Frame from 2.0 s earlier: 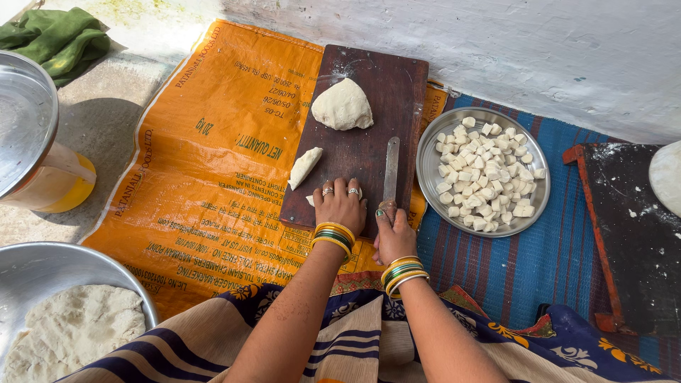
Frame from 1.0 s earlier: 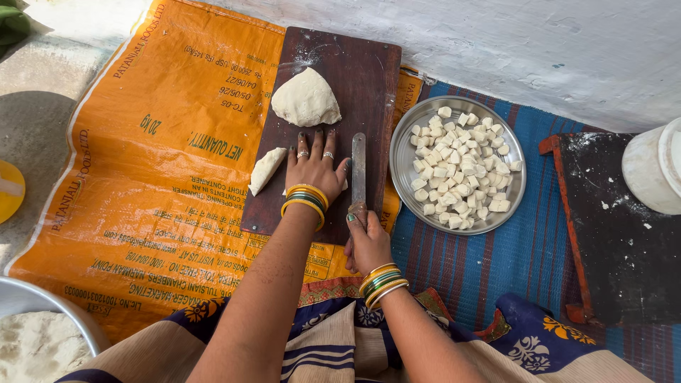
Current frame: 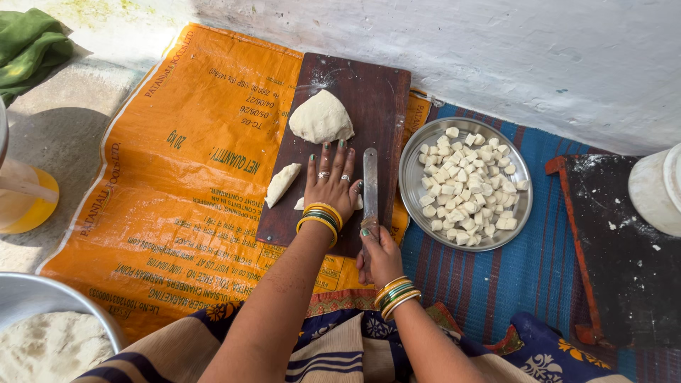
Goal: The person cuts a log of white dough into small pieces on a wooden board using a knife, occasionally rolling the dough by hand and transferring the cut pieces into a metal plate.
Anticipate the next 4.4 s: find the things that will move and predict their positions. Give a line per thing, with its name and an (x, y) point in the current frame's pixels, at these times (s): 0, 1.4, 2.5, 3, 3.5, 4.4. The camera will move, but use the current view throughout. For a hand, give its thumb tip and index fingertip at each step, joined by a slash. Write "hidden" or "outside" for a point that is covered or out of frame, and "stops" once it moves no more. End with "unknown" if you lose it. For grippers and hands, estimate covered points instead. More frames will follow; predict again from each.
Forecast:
knife with reddish handle: (370, 207) (382, 201) (387, 203) (406, 215) (361, 242) (364, 245)
white dough log: (328, 203) (327, 229) (320, 206) (323, 237) (314, 216) (314, 217)
left hand: (359, 180)/(351, 149) (334, 216)/(315, 184) (368, 173)/(355, 140) (370, 238)/(366, 200) (344, 208)/(341, 192) (339, 213)/(336, 193)
right hand: (365, 232)/(359, 233) (374, 224)/(367, 233) (379, 224)/(370, 231) (390, 234)/(387, 237) (363, 278)/(379, 272) (366, 276)/(381, 272)

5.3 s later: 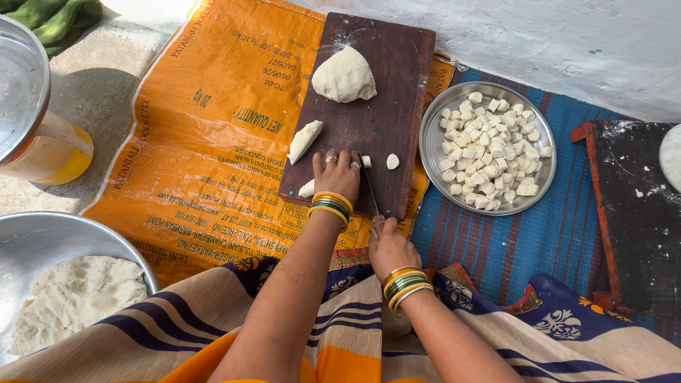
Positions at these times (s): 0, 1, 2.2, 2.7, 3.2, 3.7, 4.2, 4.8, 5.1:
knife with reddish handle: (375, 204) (369, 202) (378, 206) (360, 201) (367, 198) (351, 204) (365, 202) (353, 199) (359, 206)
white dough log: (331, 177) (327, 179) (327, 168) (328, 169) (319, 167) stops
left hand: (350, 170)/(351, 151) (343, 178)/(342, 154) (345, 170)/(341, 150) (338, 173)/(337, 162) (334, 175)/(326, 158) (330, 180)/(327, 177) (327, 171)/(331, 151) (331, 176)/(328, 168) (334, 174)/(328, 150)
right hand: (373, 233)/(389, 230) (368, 232)/(384, 229) (374, 234)/(389, 233) (358, 228)/(374, 224) (364, 228)/(380, 225) (351, 232)/(366, 228) (362, 231)/(377, 228) (352, 229)/(368, 224) (361, 232)/(377, 228)

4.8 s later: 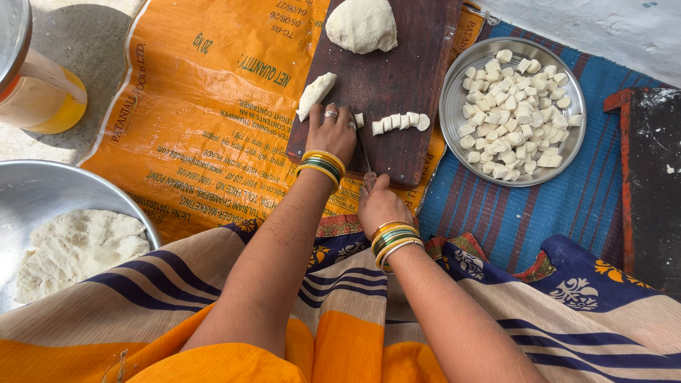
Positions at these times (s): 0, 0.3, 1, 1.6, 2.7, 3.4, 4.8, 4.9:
knife with reddish handle: (367, 163) (374, 171) (358, 168) (361, 172) (355, 173) (347, 177) (364, 144) (362, 143)
white dough log: (337, 126) (335, 126) (333, 127) hidden (330, 131) (323, 132) hidden hidden
left hand: (344, 137)/(341, 128) (347, 135)/(342, 107) (335, 137)/(336, 123) (340, 130)/(337, 103) (332, 138)/(332, 118) (323, 142)/(324, 133) (316, 90)/(320, 86) (313, 83)/(318, 82)
right hand: (364, 194)/(382, 190) (374, 197)/(390, 195) (355, 198)/(374, 192) (359, 198)/(376, 193) (357, 200)/(374, 196) (351, 203)/(369, 197) (378, 174)/(389, 146) (375, 173)/(384, 145)

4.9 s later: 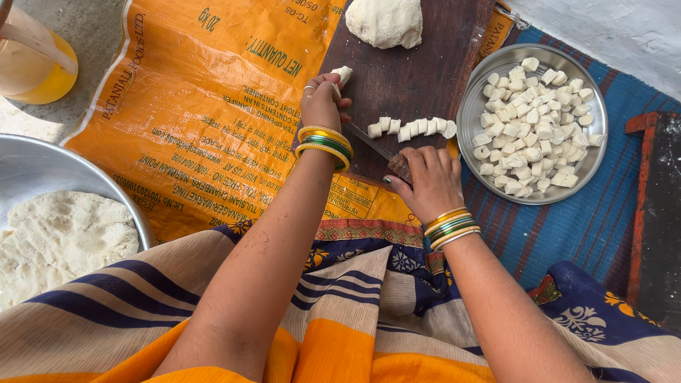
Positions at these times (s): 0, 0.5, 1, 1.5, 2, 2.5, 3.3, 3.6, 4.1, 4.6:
knife with reddish handle: (387, 155) (389, 156) (389, 156) (389, 156) (389, 156) (389, 156) (389, 156) (389, 156) (426, 146) (436, 123)
handful of cut dough pieces: (413, 128) (412, 127) (406, 126) (411, 127) (422, 124) (443, 129) (553, 132) hidden hidden hidden
small dough end piece: (336, 93) (323, 132) (323, 132) (323, 132) (323, 132) (323, 132) (323, 132) (323, 132) (332, 131) (433, 72)
left hand: (333, 79)/(337, 77) (383, 140)/(384, 115) (345, 87)/(358, 78) (396, 136)/(397, 109) (412, 139)/(418, 117) (449, 116)/(448, 116) (458, 114)/(465, 101) (318, 110)/(307, 97) (336, 130)/(322, 121) (351, 93)/(333, 63)
right hand: (391, 182)/(404, 152) (446, 146)/(448, 112) (431, 132)/(435, 115) (428, 141)/(423, 113) (428, 131)/(431, 115) (535, 121)/(540, 107) (601, 136)/(562, 123) (508, 116)/(506, 109) (423, 164)/(418, 156) (431, 153)/(423, 148)

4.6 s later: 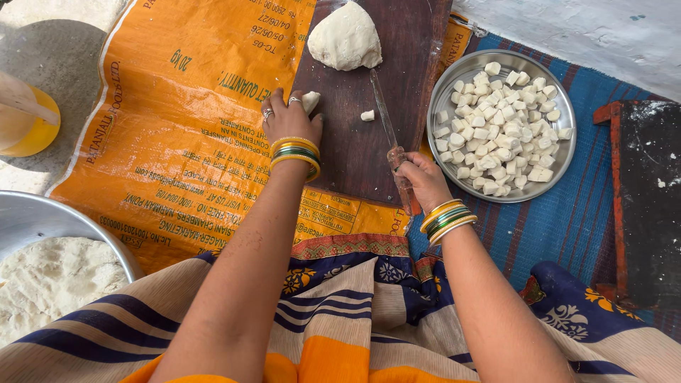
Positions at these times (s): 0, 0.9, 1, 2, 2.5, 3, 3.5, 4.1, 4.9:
knife with reddish handle: (392, 144) (390, 139) (391, 139) (392, 131) (392, 135) (388, 135) (395, 137) (391, 142) (381, 185)
tapered strip of white dough: (304, 106) (326, 151) (327, 147) (327, 137) (331, 177) (326, 142) (338, 168) (333, 165) (324, 150)
left hand: (318, 117)/(298, 90) (357, 122)/(335, 85) (357, 118)/(335, 83) (364, 101)/(331, 62) (372, 182)/(350, 145) (375, 105)/(355, 61) (357, 168)/(340, 134) (359, 155)/(333, 113) (354, 142)/(353, 130)
right hand: (401, 168)/(393, 164) (396, 168)/(391, 166) (397, 168)/(391, 166) (393, 161)/(389, 160) (392, 163)/(389, 160) (389, 156)/(389, 160) (393, 162)/(393, 160) (393, 167)/(390, 164) (379, 207)/(392, 198)

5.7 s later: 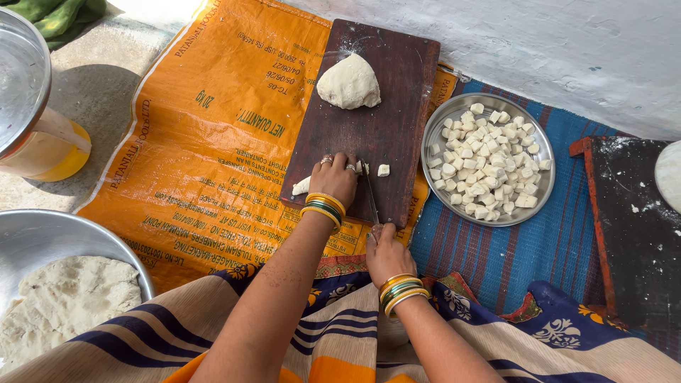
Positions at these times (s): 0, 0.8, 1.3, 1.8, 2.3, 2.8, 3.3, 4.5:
knife with reddish handle: (375, 212) (364, 211) (355, 213) (367, 219) (349, 212) stops
tapered strip of white dough: (328, 178) (324, 181) (321, 181) (317, 181) (317, 180) (310, 179) (314, 179) (308, 177)
left hand: (353, 174)/(351, 162) (346, 178)/(346, 165) (336, 179)/(334, 176) (330, 182)/(330, 167) (328, 183)/(326, 174) (322, 181)/(320, 167) (326, 184)/(324, 179) (320, 185)/(312, 159)
right hand: (371, 236)/(385, 233) (360, 234)/(374, 231) (351, 236)/(366, 231) (362, 240)/(376, 237) (345, 236)/(359, 232) (347, 239)/(360, 234) (343, 234)/(356, 230) (347, 239)/(360, 233)

